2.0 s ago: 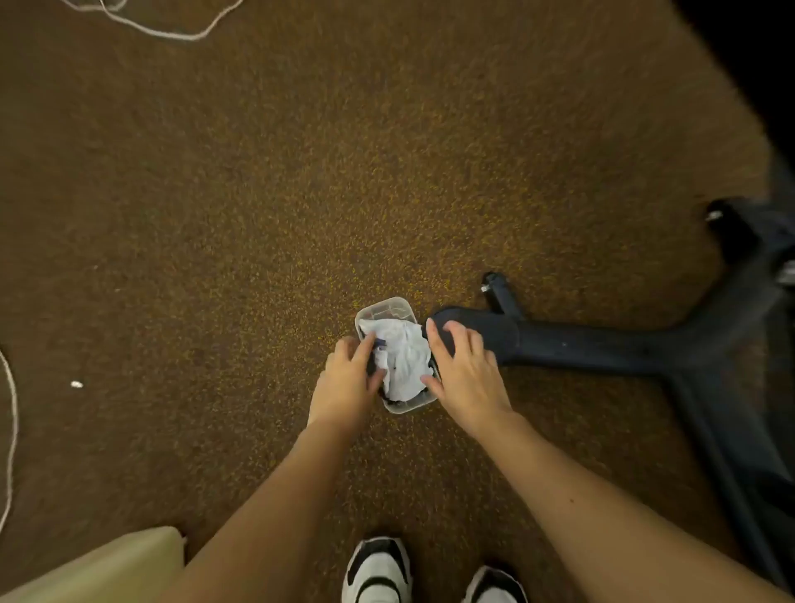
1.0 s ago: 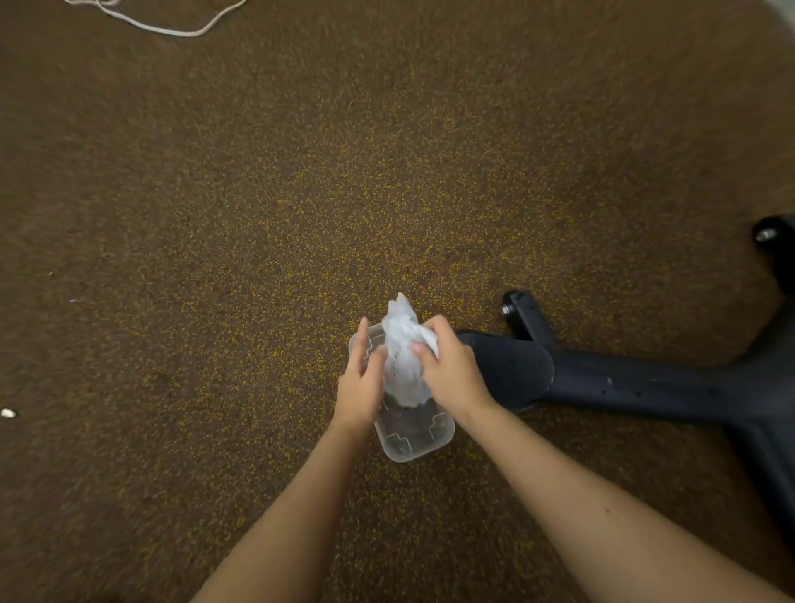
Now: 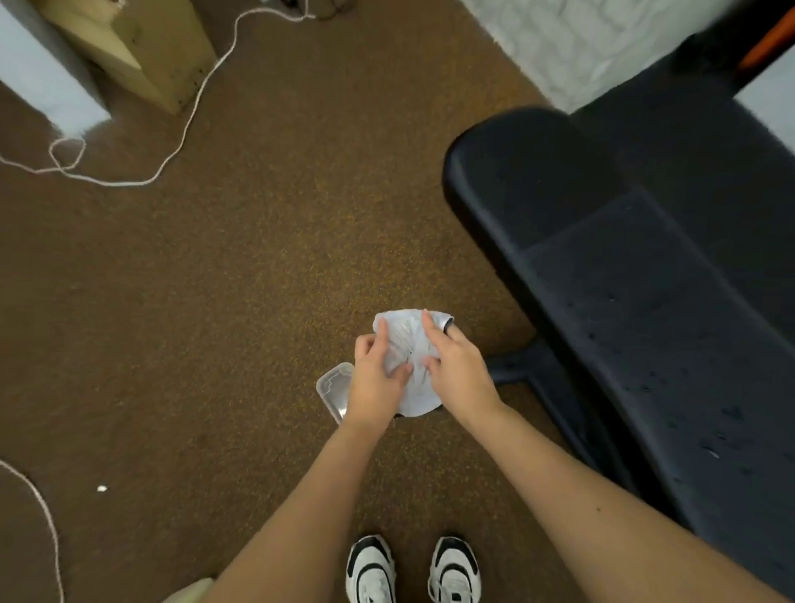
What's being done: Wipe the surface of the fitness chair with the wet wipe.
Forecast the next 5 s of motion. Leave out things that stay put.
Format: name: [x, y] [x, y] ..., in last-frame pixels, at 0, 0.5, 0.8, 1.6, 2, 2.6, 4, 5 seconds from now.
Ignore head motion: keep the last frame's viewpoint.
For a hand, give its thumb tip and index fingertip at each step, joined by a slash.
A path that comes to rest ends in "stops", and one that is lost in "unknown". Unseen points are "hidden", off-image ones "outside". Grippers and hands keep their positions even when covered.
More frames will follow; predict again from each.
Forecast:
white wet wipe: [414, 358] [521, 255] [583, 192] [585, 177] [585, 171] [571, 152] [552, 146] [573, 180]
left hand: [404, 363]/[383, 317] [499, 240]/[477, 194] [558, 181]/[551, 149] [500, 156]/[489, 131] [503, 157]/[488, 135] [504, 151]/[486, 128] [496, 150]/[478, 127] [491, 160]/[477, 129]
right hand: [430, 350]/[421, 307] [545, 234]/[555, 188] [598, 182]/[602, 142] [553, 179]/[566, 156] [551, 167]/[567, 148] [543, 151]/[554, 129] [524, 149]/[524, 130] [548, 184]/[547, 168]

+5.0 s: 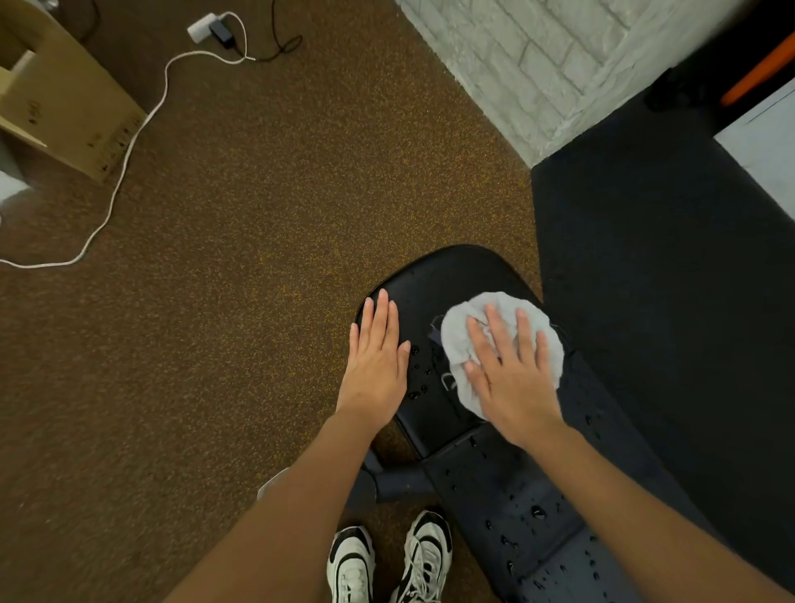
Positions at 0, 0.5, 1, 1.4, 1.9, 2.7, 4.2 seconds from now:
white wet wipe: [501, 353] [482, 319] [489, 323] [449, 310] [453, 330] [425, 341] [417, 372]
left hand: [404, 337]/[389, 296] [403, 338]/[389, 296] [402, 337]/[390, 295] [400, 335]/[385, 295] [411, 316]/[390, 280] [464, 344]/[458, 309] [459, 378]/[453, 336]
right hand: [471, 359]/[476, 324] [457, 320]/[463, 287] [460, 324]/[461, 294] [422, 315]/[425, 279] [447, 324]/[440, 289] [507, 357]/[516, 319] [504, 350]/[509, 311]

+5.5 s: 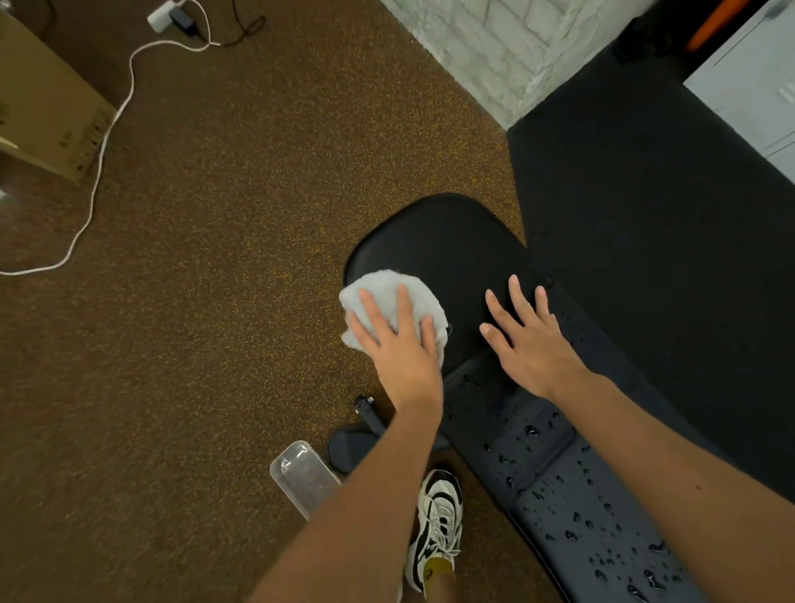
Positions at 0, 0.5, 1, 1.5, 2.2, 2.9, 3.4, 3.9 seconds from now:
white wet wipe: [395, 321] [373, 258] [377, 282] [446, 235] [439, 265] [425, 240] [457, 258] [476, 258]
left hand: [426, 322]/[402, 294] [395, 242]/[372, 221] [400, 266]/[379, 243] [473, 246]/[481, 222] [465, 277]/[476, 252] [457, 239]/[457, 206] [497, 275]/[502, 247] [498, 268]/[509, 240]
right hand: [485, 324]/[487, 288] [482, 326]/[487, 287] [489, 324]/[491, 287] [498, 326]/[506, 288] [513, 328]/[540, 292] [523, 353]/[547, 319] [534, 365]/[559, 331] [535, 363]/[558, 331]

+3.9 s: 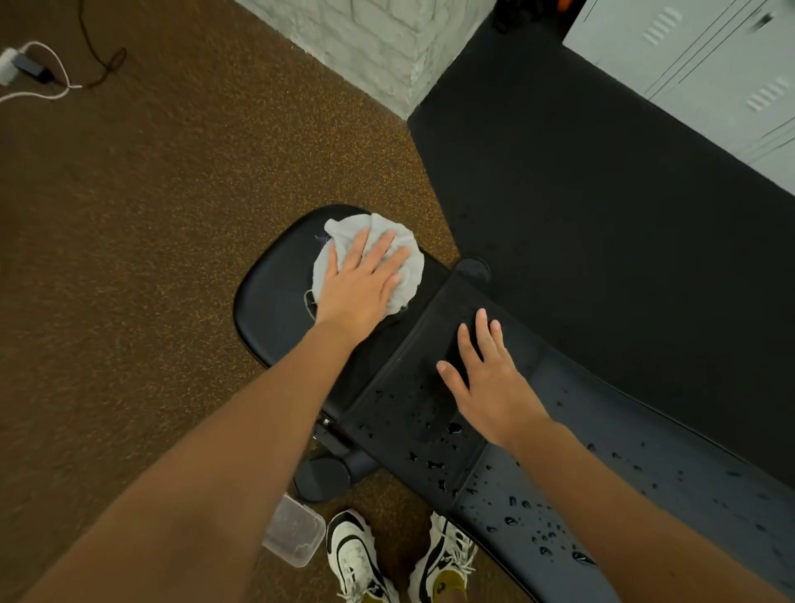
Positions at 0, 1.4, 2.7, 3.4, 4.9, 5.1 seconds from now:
white wet wipe: [368, 266] [365, 302] [454, 355] [471, 380] [433, 433] [426, 422]
left hand: [390, 272]/[398, 240] [392, 319]/[403, 285] [473, 366]/[485, 334] [349, 328]/[341, 291] [348, 330]/[352, 293] [349, 331]/[351, 293]
right hand: [440, 361]/[462, 321] [453, 369]/[467, 328] [527, 403]/[549, 353] [451, 384]/[461, 331] [398, 430]/[407, 378] [381, 411]/[410, 362]

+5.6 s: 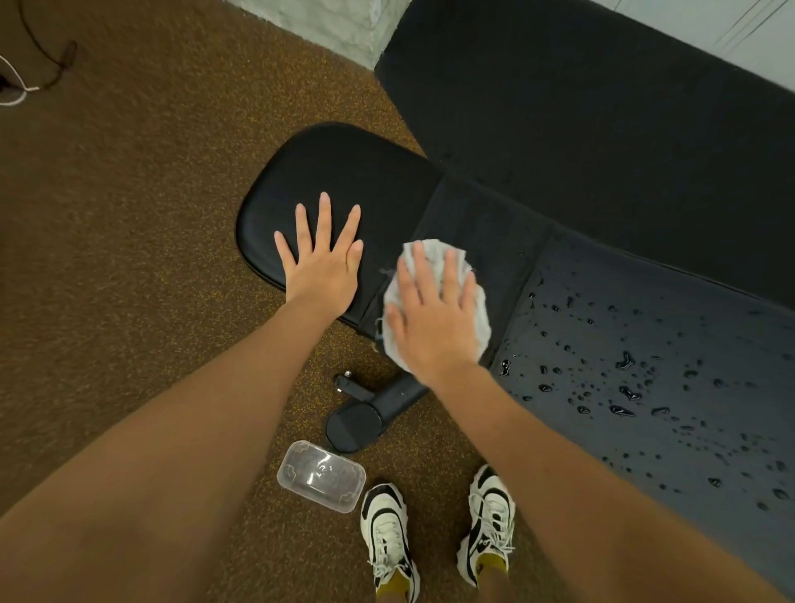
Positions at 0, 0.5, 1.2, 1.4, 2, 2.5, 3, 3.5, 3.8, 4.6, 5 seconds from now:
white wet wipe: [436, 307] [448, 293] [473, 287] [495, 245] [510, 230] [507, 226] [514, 237] [530, 241] [505, 273] [556, 277] [574, 282]
left hand: [354, 240]/[350, 202] [355, 241]/[351, 203] [397, 223]/[395, 187] [394, 226]/[392, 190] [394, 228]/[391, 192] [394, 227]/[391, 191] [393, 228]/[390, 192] [394, 229]/[392, 194] [411, 228]/[406, 197] [435, 251]/[436, 219] [433, 252]/[436, 218]
right hand: [396, 297]/[412, 249] [413, 287]/[419, 246] [442, 284]/[433, 244] [466, 242]/[460, 205] [490, 218]/[498, 185] [490, 211]/[501, 180] [491, 223]/[503, 190] [510, 231]/[523, 197] [471, 261]/[479, 227] [532, 258]/[553, 227] [553, 264]/[580, 230]

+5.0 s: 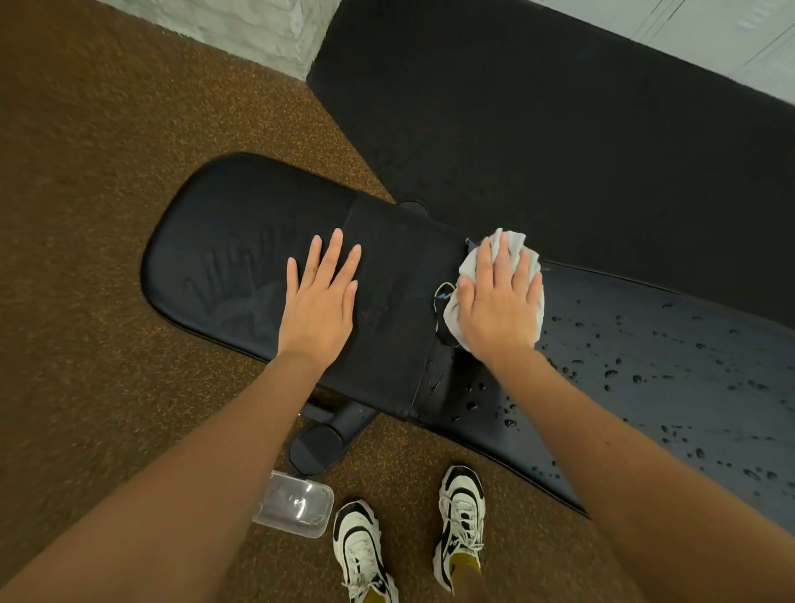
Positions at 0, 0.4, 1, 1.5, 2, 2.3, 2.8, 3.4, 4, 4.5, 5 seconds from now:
white wet wipe: [494, 293] [505, 300] [477, 344] [474, 362] [471, 382] [500, 383] [497, 362] [528, 312] [515, 326] [537, 320] [532, 314]
left hand: [349, 279]/[351, 243] [374, 302]/[376, 261] [373, 301]/[375, 259] [374, 300]/[376, 259] [377, 303]/[375, 260] [377, 302]/[377, 259] [378, 304]/[376, 259] [379, 306]/[377, 260] [388, 299]/[379, 260] [428, 288]/[431, 245] [428, 288]/[433, 245]
right hand: [471, 278]/[496, 241] [482, 285]/[507, 248] [449, 324]/[477, 288] [439, 353]/[461, 312] [436, 373]/[452, 329] [466, 367]/[481, 325] [468, 347]/[485, 305] [507, 295]/[527, 256] [492, 308]/[516, 270] [508, 297]/[531, 260] [507, 293]/[529, 257]

